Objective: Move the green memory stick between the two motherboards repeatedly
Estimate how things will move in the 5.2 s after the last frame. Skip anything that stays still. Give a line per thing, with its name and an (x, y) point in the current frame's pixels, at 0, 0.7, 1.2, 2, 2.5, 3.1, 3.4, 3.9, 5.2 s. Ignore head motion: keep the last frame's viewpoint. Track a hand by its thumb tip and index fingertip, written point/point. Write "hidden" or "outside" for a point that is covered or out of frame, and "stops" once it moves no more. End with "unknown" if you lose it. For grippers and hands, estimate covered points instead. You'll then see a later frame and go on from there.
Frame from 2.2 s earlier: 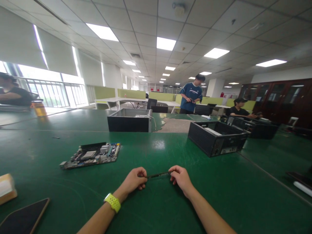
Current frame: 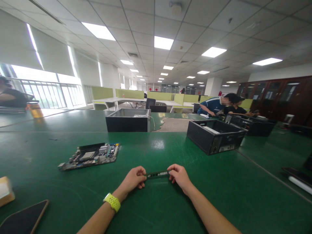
green memory stick: (157, 174) (164, 164) (147, 147) (145, 162) (146, 165) stops
loose motherboard: (92, 156) (91, 157) (102, 156) (151, 184) (149, 186) stops
left hand: (147, 178)/(145, 175) (101, 163)/(95, 161) (111, 159)/(106, 164) (162, 198)/(156, 201) (140, 167)/(143, 158) (136, 165)/(140, 164) (137, 165)/(140, 164) (137, 165)/(141, 163) (140, 166)/(142, 160)
right hand: (170, 172)/(168, 171) (161, 148)/(161, 152) (144, 150)/(146, 152) (153, 162)/(152, 160) (154, 165)/(154, 163) stops

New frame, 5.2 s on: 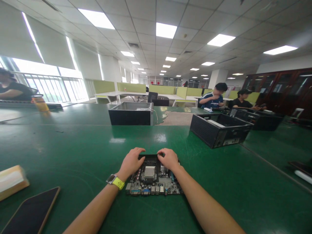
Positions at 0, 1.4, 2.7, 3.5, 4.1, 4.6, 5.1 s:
green memory stick: (151, 157) hidden hidden (222, 127) (216, 136) (180, 188) (182, 146)
loose motherboard: (154, 177) hidden (110, 149) stops
open black computer case with teal fan: (220, 130) (220, 130) (220, 130) (218, 129) (215, 136) (202, 164) (187, 176)
right hand: (159, 156)/(157, 155) (167, 145)/(169, 151) (209, 129)/(215, 123) (216, 129)/(219, 126) (207, 137)/(211, 134) (167, 186)/(170, 169) (179, 158)/(183, 153)

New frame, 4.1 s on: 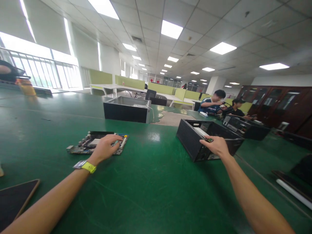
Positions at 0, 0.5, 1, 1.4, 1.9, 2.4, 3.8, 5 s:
green memory stick: (210, 140) (172, 189) (177, 148) (175, 151) (174, 151) (173, 151) (174, 151) (163, 144)
open black computer case with teal fan: (209, 140) (197, 167) (183, 178) stops
left hand: (120, 144)/(123, 141) (169, 127)/(172, 126) (168, 155)/(168, 151) (161, 164)/(165, 164) (162, 168)/(162, 162) (161, 169)/(161, 164) (163, 170)/(162, 164) (134, 130)/(133, 128)
right hand: (202, 141)/(205, 137) (158, 186)/(163, 170) (173, 159)/(178, 154) (183, 164)/(182, 155) (182, 159)/(180, 154) (181, 159)/(179, 154) (183, 163)/(180, 154) (165, 142)/(160, 141)

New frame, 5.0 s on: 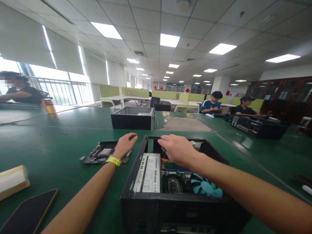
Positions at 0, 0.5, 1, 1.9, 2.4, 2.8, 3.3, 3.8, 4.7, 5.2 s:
green memory stick: (164, 150) (161, 168) (158, 187) (193, 149) (209, 142) (218, 140) hidden hidden hidden (159, 163)
loose motherboard: (106, 153) (106, 153) (106, 153) (106, 153) (106, 153) (106, 153) (106, 153) (121, 154) (161, 181) (162, 184)
open black computer case with teal fan: (183, 185) (183, 185) (189, 179) (210, 150) (218, 145) (221, 142) (224, 140) stops
left hand: (138, 138)/(137, 136) (129, 159)/(127, 153) (128, 159)/(126, 153) (129, 159)/(127, 152) (129, 159)/(126, 153) (128, 159)/(126, 153) (129, 158)/(127, 152) (138, 163)/(138, 157) (189, 196)/(189, 199) (153, 166)/(155, 157)

